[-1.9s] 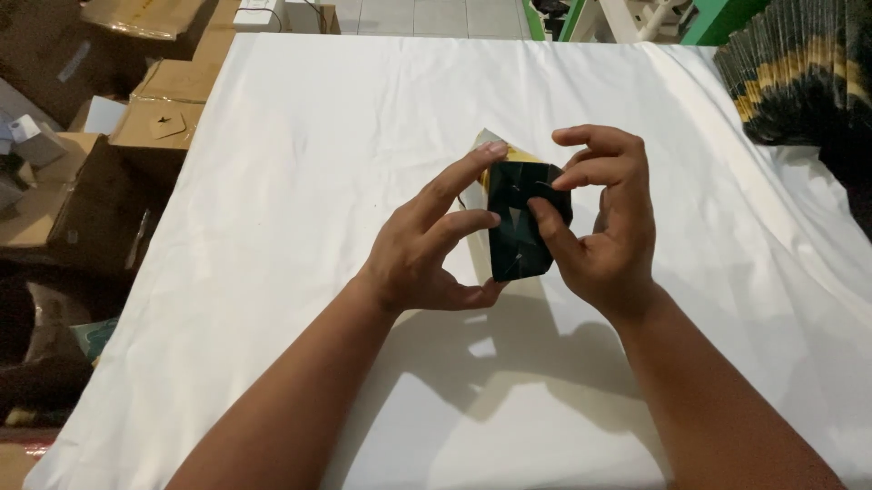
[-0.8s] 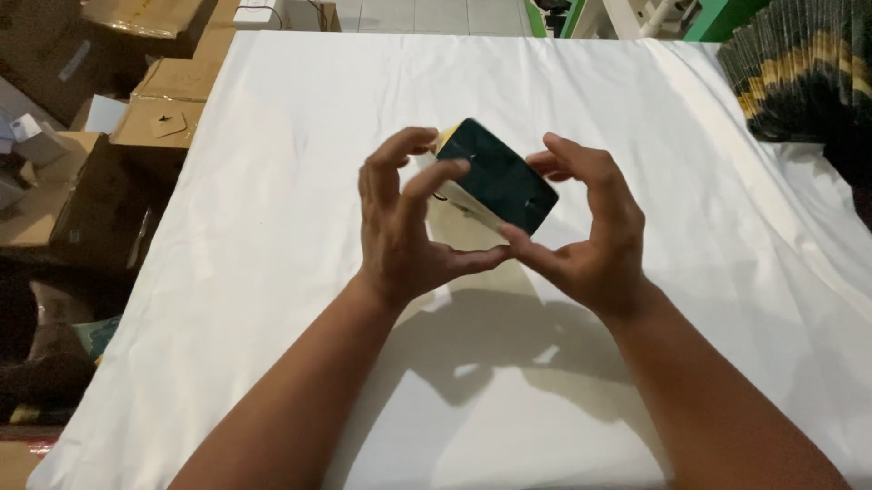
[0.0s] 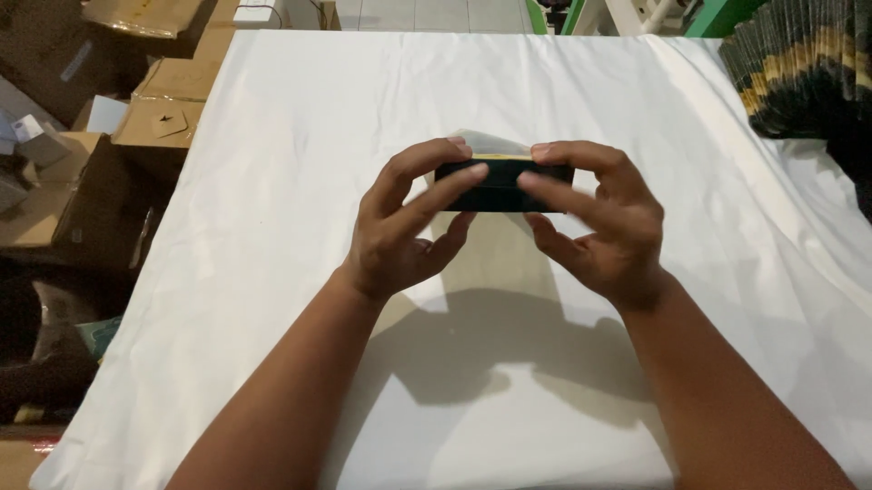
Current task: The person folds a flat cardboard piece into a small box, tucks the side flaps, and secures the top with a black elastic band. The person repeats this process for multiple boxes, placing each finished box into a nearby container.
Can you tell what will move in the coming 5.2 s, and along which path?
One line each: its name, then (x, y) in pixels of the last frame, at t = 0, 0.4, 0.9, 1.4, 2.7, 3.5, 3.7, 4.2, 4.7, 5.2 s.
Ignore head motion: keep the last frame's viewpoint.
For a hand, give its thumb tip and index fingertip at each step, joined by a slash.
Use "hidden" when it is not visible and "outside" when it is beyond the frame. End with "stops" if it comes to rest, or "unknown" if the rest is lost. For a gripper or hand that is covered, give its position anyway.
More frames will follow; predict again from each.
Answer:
green and yellow cardboard gift box: (503, 182) (504, 183) (497, 118) (543, 148) (501, 201) stops
left hand: (466, 195)/(477, 170) (473, 193)/(482, 172) (443, 168)/(416, 108) (507, 220)/(453, 145) (521, 255)/(483, 157) (496, 220)/(487, 189) (482, 206)/(483, 169) (468, 200)/(464, 178) (488, 203)/(490, 192) (475, 193)/(467, 178)
right hand: (533, 209)/(529, 182) (541, 208)/(535, 182) (507, 255)/(511, 213) (609, 141)/(632, 117) (535, 281)/(529, 222) (556, 188)/(568, 163) (522, 197)/(534, 161) (530, 198)/(525, 171) (501, 206)/(493, 188) (521, 192)/(534, 175)

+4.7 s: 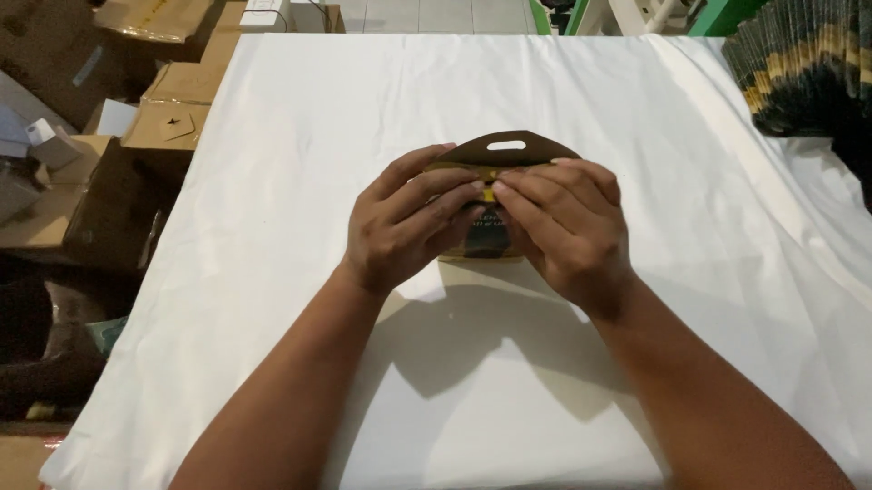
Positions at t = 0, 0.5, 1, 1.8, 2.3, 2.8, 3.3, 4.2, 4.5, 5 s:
green and yellow cardboard gift box: (490, 204) (493, 203) (503, 200) (498, 193) (503, 202) (500, 200) (504, 205) (488, 206) (488, 206) (506, 213)
left hand: (486, 202)/(487, 190) (472, 191)/(465, 177) (451, 169)/(459, 144) (489, 213)/(479, 147) (477, 197)/(483, 168) (468, 184)/(479, 173) (489, 197)/(470, 165) (477, 186)/(475, 167) (477, 183)/(474, 165) (509, 227)/(490, 197)
right hand: (498, 204)/(491, 187) (517, 190)/(531, 174) (535, 202)/(547, 147) (537, 177)/(533, 169) (548, 177)/(531, 172) (559, 179)/(511, 177) (529, 182)/(516, 182) (526, 188)/(527, 155) (525, 185)/(527, 157) (530, 190)/(523, 183)

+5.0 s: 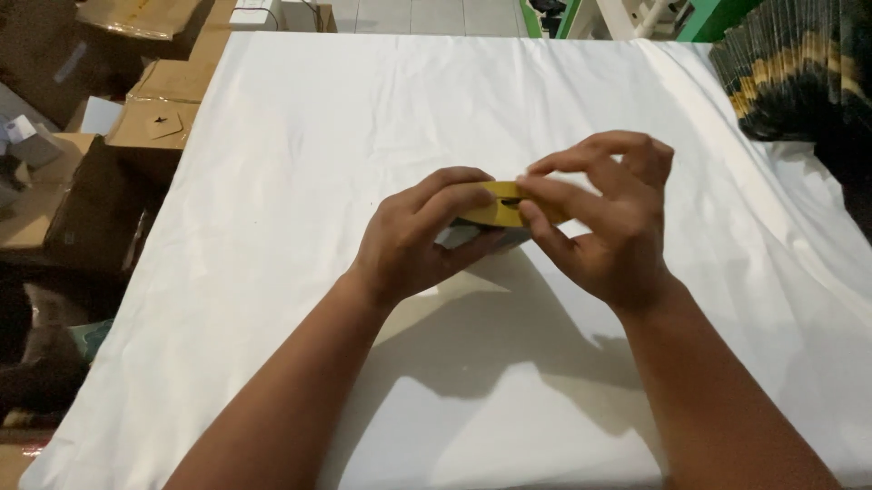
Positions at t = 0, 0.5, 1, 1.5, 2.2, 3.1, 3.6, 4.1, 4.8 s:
green and yellow cardboard gift box: (501, 215) (517, 227) (492, 209) (472, 199) (463, 177) (378, 113) outside hidden hidden
left hand: (504, 229)/(486, 199) (484, 239)/(486, 194) (471, 194)/(462, 160) (447, 172)/(423, 124) (435, 157)/(457, 163) (346, 128)/(329, 110) outside outside (468, 226)/(481, 202)
right hand: (526, 192)/(519, 186) (570, 185)/(584, 164) (534, 215)/(508, 210) (499, 197)/(493, 183) (496, 207)/(488, 145) (495, 196)/(507, 153) (492, 243)/(487, 188) (475, 234)/(477, 183) (482, 239)/(482, 208)

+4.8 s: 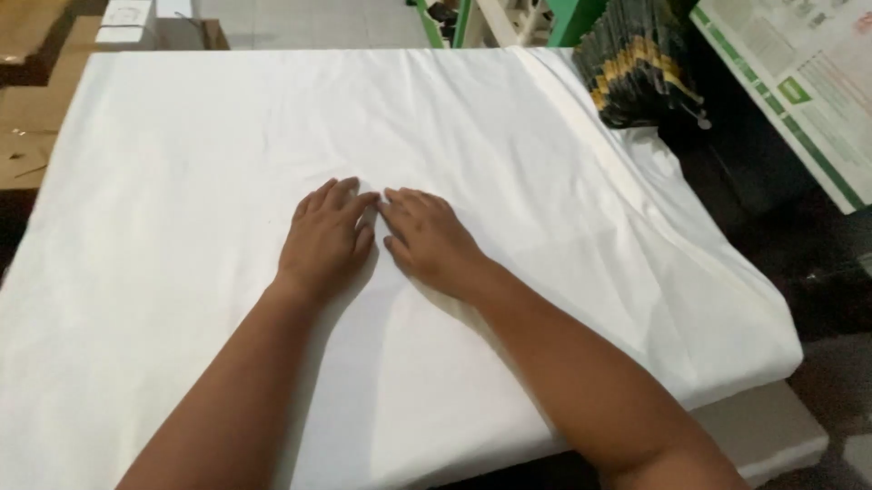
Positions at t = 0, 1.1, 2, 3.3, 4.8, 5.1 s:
green and yellow cardboard gift box: hidden hidden outside (351, 167) (345, 158) (344, 161)
left hand: (366, 229)/(377, 204) (354, 234)/(372, 202) (358, 230)/(362, 195) (248, 143)/(307, 158) (371, 221)/(299, 119) (364, 195)/(296, 130)
right hand: (384, 241)/(380, 209) (659, 62)/(678, 44) (750, 7)/outside (391, 155)/(392, 155) (360, 216)/(349, 146) (388, 187)/(384, 135)

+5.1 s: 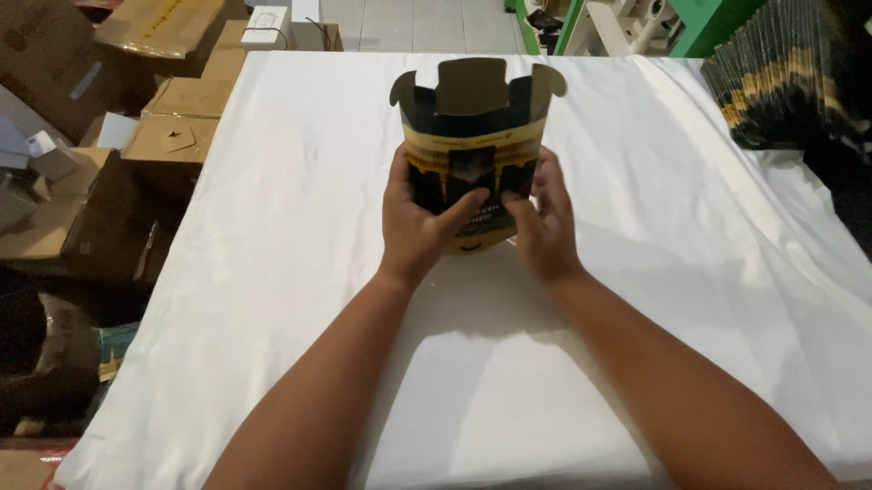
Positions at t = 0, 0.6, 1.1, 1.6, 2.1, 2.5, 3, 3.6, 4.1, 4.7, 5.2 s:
green and yellow cardboard gift box: (473, 163) (499, 182) (499, 193) (492, 185) (494, 185) (493, 186) (493, 184) (484, 177) (503, 188) stops
left hand: (488, 197)/(435, 131) (499, 208)/(436, 132) (471, 184)/(477, 177) (434, 160)/(453, 148) (500, 208)/(499, 172) (486, 214)/(488, 173) (486, 210)/(491, 191) (434, 172)/(434, 123) (517, 237)/(506, 185) (514, 229)/(516, 182) (509, 223)/(503, 182)
right hand: (509, 192)/(513, 143) (527, 183)/(524, 141) (524, 181)/(500, 162) (583, 177)/(606, 133) (518, 201)/(528, 162) (512, 207)/(498, 177) (507, 203)/(510, 190) (512, 188)/(539, 174) (529, 210)/(506, 180) (528, 198)/(515, 187) (519, 196)/(527, 181)

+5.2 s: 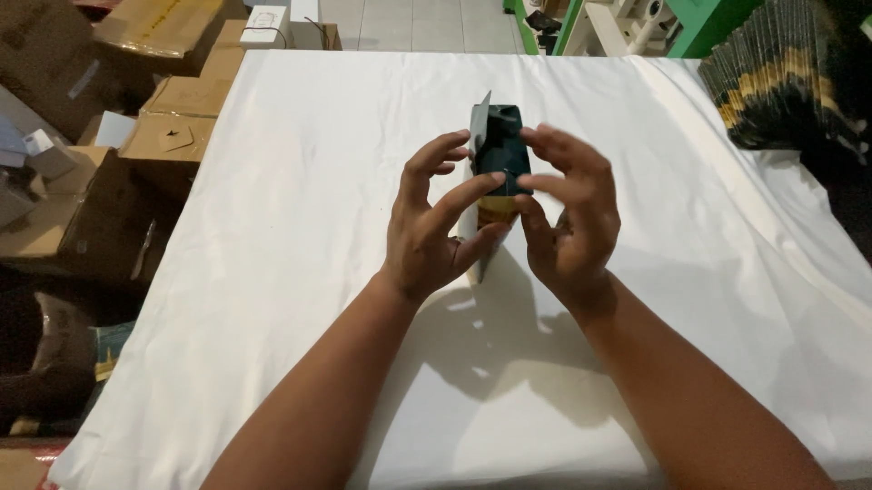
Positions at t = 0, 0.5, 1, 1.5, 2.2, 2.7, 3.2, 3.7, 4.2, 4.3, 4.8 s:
green and yellow cardboard gift box: (496, 186) (493, 186) (492, 176) (496, 174) (503, 183) (504, 183) (499, 179) (500, 161) (491, 168) (491, 170) (503, 177)
left hand: (507, 220)/(501, 179) (506, 216)/(492, 185) (513, 219)/(484, 172) (455, 198)/(460, 158) (486, 208)/(483, 174) (488, 207)/(486, 176) (495, 199)/(482, 153) (478, 190)/(474, 126) (484, 193)/(488, 141) (487, 195)/(492, 154) (499, 202)/(506, 190)
right hand: (518, 193)/(525, 178) (509, 190)/(508, 178) (505, 195)/(506, 183) (507, 181)/(511, 168) (501, 177)/(509, 182) (502, 187)/(512, 199) (543, 182)/(493, 165) (581, 162)/(555, 145) (512, 171)/(517, 152) (513, 175)/(514, 158) (525, 166)/(531, 159)

